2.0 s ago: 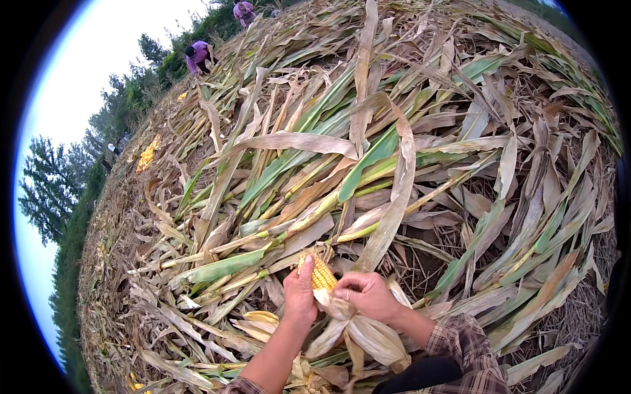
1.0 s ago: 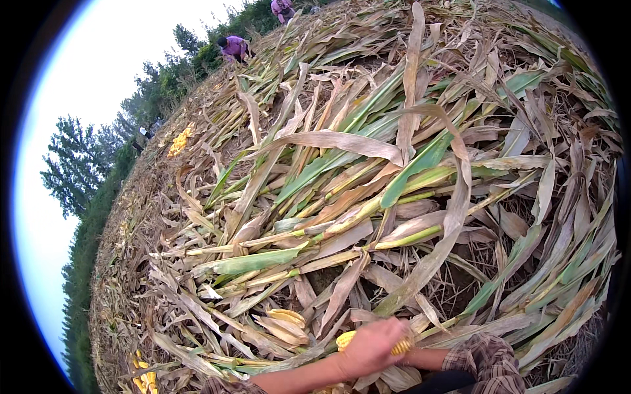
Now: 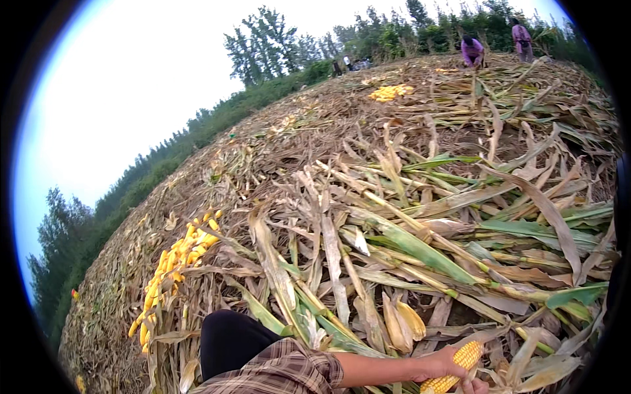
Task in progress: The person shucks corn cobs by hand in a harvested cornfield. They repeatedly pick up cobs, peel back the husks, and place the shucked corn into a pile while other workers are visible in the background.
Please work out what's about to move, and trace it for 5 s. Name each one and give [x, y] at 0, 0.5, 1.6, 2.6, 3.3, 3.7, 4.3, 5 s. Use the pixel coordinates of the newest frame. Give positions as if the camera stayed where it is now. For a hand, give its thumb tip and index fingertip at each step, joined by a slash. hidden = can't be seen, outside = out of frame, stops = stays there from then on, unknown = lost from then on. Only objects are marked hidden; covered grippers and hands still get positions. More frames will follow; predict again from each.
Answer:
short yellow corn cob: [454, 367] [210, 181] hidden hidden hidden hidden hidden hidden
thin yellow-green corn stalk: [454, 294] [454, 294] [481, 365] [486, 393] [486, 393] [486, 393] [486, 393] hidden
plump yellow corn cob: [537, 337] [537, 337] [506, 378] [512, 353] [510, 372] [515, 379] [504, 359] [489, 364]
left hand: [462, 373]/[472, 355] [244, 223]/[234, 207] [442, 345]/[443, 342] [487, 351]/[497, 337] [524, 344]/[520, 346] [446, 390]/[443, 393] [515, 329]/[514, 333] [503, 343]/[500, 332]
right hand: [471, 378]/[464, 381] [494, 390]/[503, 386] [527, 374]/[530, 384] [509, 356]/[532, 336] [529, 356]/[536, 349] [548, 358]/[549, 355] [532, 338]/[527, 336] [494, 366]/[492, 362]

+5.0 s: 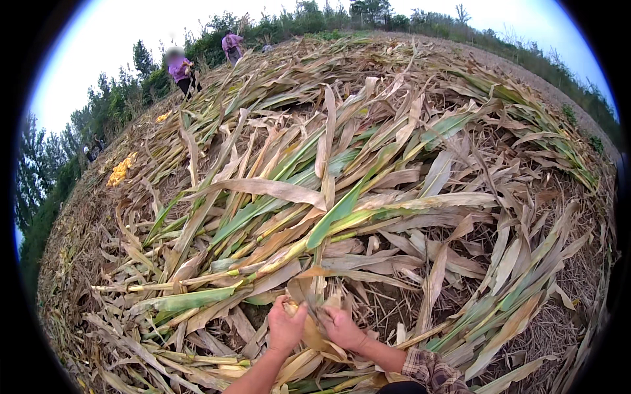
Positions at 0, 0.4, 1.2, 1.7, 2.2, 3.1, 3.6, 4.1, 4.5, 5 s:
plump yellow corn cob: [310, 327] [313, 318] [305, 319] [299, 316] [301, 318] [305, 355] [289, 343] [313, 335] [289, 323] [280, 334]
golden dry corn husk: hidden hidden [322, 358] [314, 358] [309, 358] [350, 370] [332, 367] [333, 370] [333, 372] [326, 389]
left hand: [304, 304]/[294, 300] [309, 299]/[298, 288] [301, 318]/[294, 321] [292, 314]/[283, 305] [291, 311]/[283, 307] [330, 386]/[336, 375] [290, 344]/[280, 326] [308, 334]/[305, 318] [284, 308]/[281, 303] [282, 325]/[275, 313]
right hand: [322, 320]/[320, 318] [363, 330]/[343, 320] [304, 321]/[304, 302] [297, 337]/[309, 312] [300, 339]/[309, 306] [304, 329]/[298, 331] [273, 334]/[269, 326] [311, 297]/[309, 306] [322, 360]/[324, 360] [298, 368]/[287, 343]

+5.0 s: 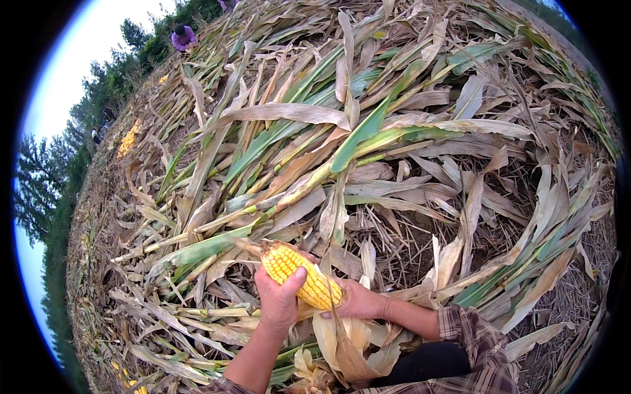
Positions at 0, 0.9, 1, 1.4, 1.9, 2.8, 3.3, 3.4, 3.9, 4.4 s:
plump yellow corn cob: [301, 277] [214, 293] [241, 321] [95, 381] hidden hidden hidden hidden hidden hidden
golden dry corn husk: [353, 340] [364, 262] [364, 262] [364, 263] [325, 333] [411, 325] stops
thick corn stalk with green leaves: [317, 177] [317, 177] [317, 177] [317, 177] [318, 179] [380, 272] [397, 262] [404, 254] [497, 228] [497, 228]
large yellow corn cob: hidden hidden hidden hidden hidden [501, 229] [376, 265] [374, 259] [423, 233] [422, 231]
left hand: [302, 266]/[294, 251] [216, 279]/[221, 265] [258, 322]/[249, 301] [116, 348]/[108, 340] [264, 234]/[254, 220] [285, 312]/[287, 284] [360, 290]/[358, 277] [363, 278]/[365, 263] [430, 203]/[423, 198] [418, 200]/[418, 203]
right hand: [322, 316]/[309, 287] [402, 226]/[402, 215] [405, 225]/[403, 213] [372, 243]/[367, 223] [356, 340]/[339, 324] [525, 227]/[509, 211] [412, 235]/[414, 216] [415, 214]/[417, 195] [438, 209]/[433, 184] [433, 205]/[440, 201]

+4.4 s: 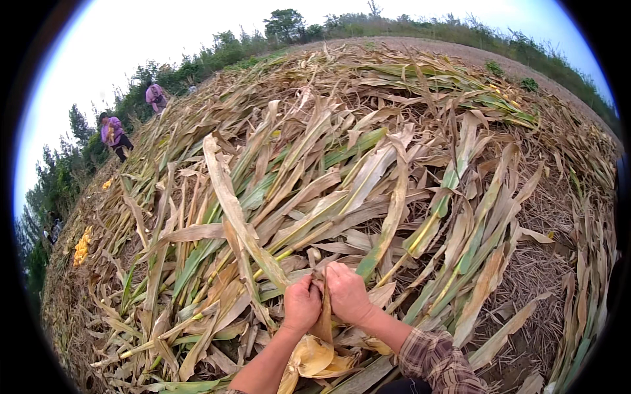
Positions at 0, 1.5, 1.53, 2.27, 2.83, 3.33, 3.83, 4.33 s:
large yellow corn cob: [323, 305] [315, 306] [315, 307] [310, 325] [296, 301] [304, 355] [234, 343] [272, 356]
tan dry corn husk: hidden hidden hidden [360, 347] [355, 336] [359, 347] [388, 298] [397, 291]
left hand: [315, 282]/[317, 285] [321, 308]/[304, 296] [319, 307]/[304, 296] [297, 304]/[295, 304] [295, 283]/[280, 275] [325, 341]/[322, 333] [216, 317]/[229, 307] [293, 357]/[257, 315]
right hand: [322, 284]/[327, 279] [335, 263]/[329, 273] [335, 263]/[329, 273] [330, 362]/[335, 373] [309, 342]/[309, 301] outside/[297, 385] [394, 283]/[406, 256] [276, 339]/[274, 331]

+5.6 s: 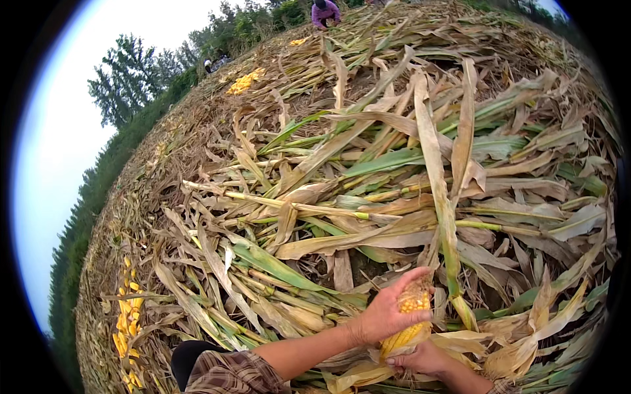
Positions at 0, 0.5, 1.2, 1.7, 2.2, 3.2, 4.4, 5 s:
large yellow corn cob: [408, 320] [267, 217] [276, 257] [214, 245] hidden hidden hidden hidden
long pale yellow corn stalk: [340, 212] [340, 212] [340, 212] [340, 212] [363, 222] [294, 316] [302, 321] [302, 321]
tapered yellow corn cob: hidden hidden hidden hidden hidden [337, 319] [330, 303] [357, 297]
left hand: [424, 308]/[423, 273] [256, 198]/[281, 197] [258, 238]/[281, 228] [200, 240]/[212, 238] [145, 236]/[150, 234] [248, 307]/[254, 297] [321, 291]/[327, 282] [325, 363]/[325, 363]
right hand: [387, 358]/[385, 345] [343, 330]/[337, 322] [290, 251]/[292, 251] [252, 327]/[257, 331] [333, 230]/[343, 219] [458, 286]/[466, 289] [351, 288]/[358, 276] [385, 255]/[377, 261]

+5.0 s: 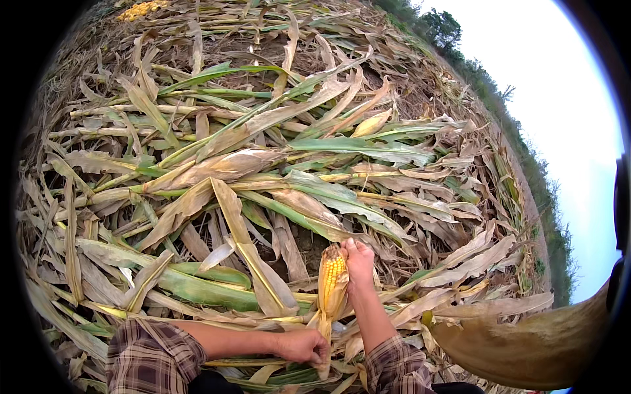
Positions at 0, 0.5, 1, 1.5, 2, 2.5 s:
tapered yellow corn cob: [333, 281] [332, 285] [330, 290] [337, 318] [337, 274] [318, 279]
left hand: [323, 356]/[323, 356] [333, 260]/[335, 254] [329, 256]/[336, 265] [348, 298]/[349, 306] [324, 285]/[319, 290] [325, 309]/[318, 298]
right hand: [350, 237]/[344, 243] [328, 268]/[337, 258] [360, 275]/[358, 264] [347, 299]/[348, 292] [336, 295]/[352, 265] [305, 275]/[315, 264]

